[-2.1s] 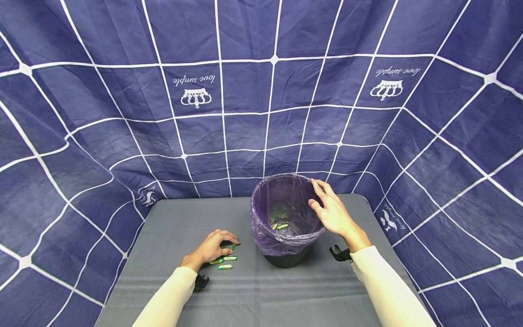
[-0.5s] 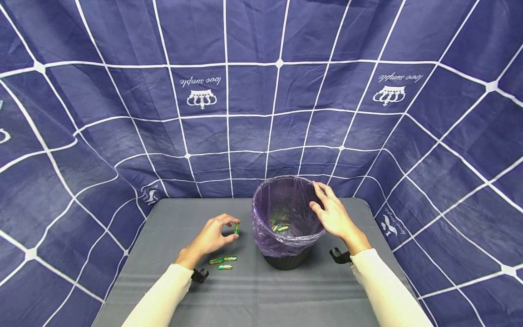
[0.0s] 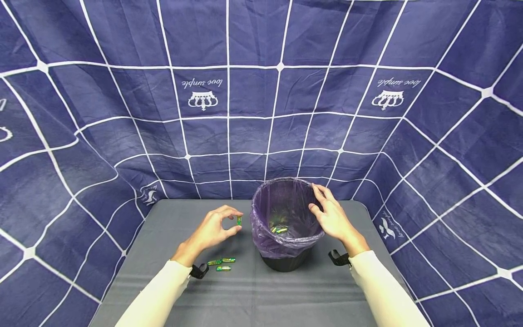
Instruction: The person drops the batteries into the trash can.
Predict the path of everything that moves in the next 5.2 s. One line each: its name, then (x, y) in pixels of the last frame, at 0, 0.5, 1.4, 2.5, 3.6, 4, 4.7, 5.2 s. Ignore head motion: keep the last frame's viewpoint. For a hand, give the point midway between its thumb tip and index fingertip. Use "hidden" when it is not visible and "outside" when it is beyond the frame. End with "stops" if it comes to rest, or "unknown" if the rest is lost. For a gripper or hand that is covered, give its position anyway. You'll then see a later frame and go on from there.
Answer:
green and gold battery: (239, 221) (242, 207) (263, 184) (284, 178) hidden hidden hidden hidden
left hand: (238, 224) (241, 210) (263, 186) (286, 180) (265, 189) (254, 195) (236, 207) (225, 227)

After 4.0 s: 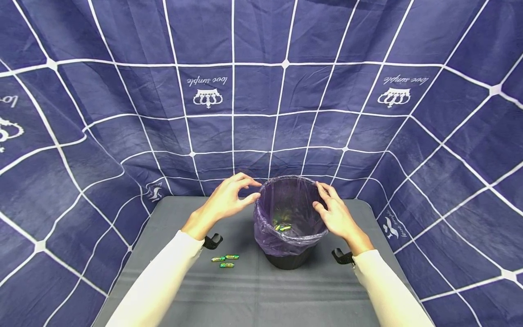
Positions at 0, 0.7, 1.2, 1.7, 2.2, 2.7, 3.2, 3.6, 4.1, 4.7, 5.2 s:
green and gold battery: (218, 259) (218, 259) (218, 259) (218, 259) (218, 259) (218, 259) (219, 256) (218, 255) (218, 252) (219, 249) (221, 241)
left hand: (257, 192) (240, 204) (229, 223) (222, 248) (216, 260) (215, 262) (215, 263) (214, 262) (213, 259) (214, 254) (216, 248)

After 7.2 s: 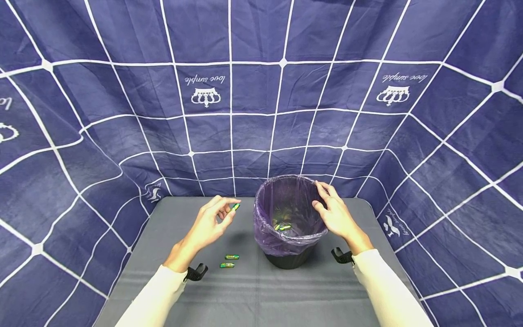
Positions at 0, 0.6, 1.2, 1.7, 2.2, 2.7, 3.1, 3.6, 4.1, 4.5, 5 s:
green and gold battery: (235, 208) (244, 196) (255, 186) (263, 180) (269, 174) (281, 171) (289, 171) hidden hidden hidden hidden
left hand: (233, 210) (243, 198) (254, 188) (264, 183) (270, 177) (283, 175) (290, 174) (291, 175) (278, 181) (266, 187) (253, 197)

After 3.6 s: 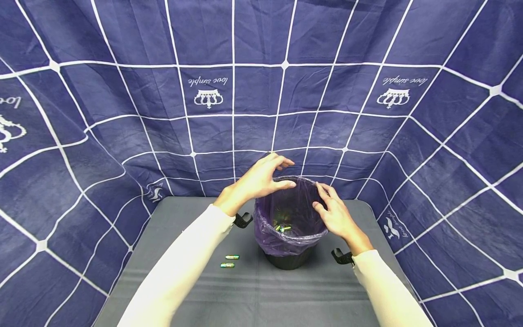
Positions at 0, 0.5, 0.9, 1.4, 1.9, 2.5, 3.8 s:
left hand: (292, 176) (279, 181) (267, 187) (254, 196) (241, 206) (233, 228) (231, 255)

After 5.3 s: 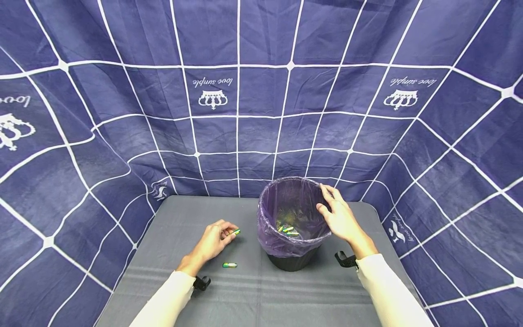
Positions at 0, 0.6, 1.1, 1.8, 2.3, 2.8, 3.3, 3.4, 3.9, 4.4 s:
green and gold battery: (235, 233) (237, 218) (241, 201) (253, 185) (266, 178) (279, 172) (291, 168) (292, 168) (299, 167) hidden
left hand: (232, 236) (236, 219) (239, 204) (252, 186) (265, 180) (279, 175) (291, 171) (293, 171) (300, 170) (299, 173)

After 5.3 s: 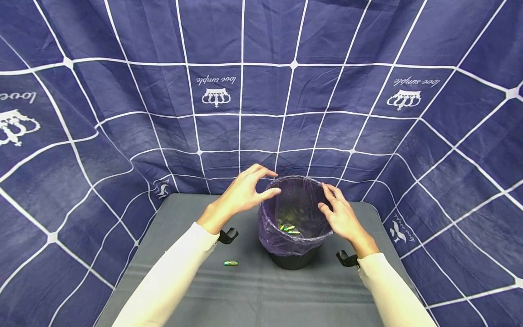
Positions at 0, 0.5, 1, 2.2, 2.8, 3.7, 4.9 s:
green and gold battery: (231, 263) (231, 263) (231, 263) (231, 263) (232, 260) (232, 261) (233, 236)
left hand: (276, 185) (258, 198) (243, 217) (233, 260) (231, 265) (230, 267) (232, 242)

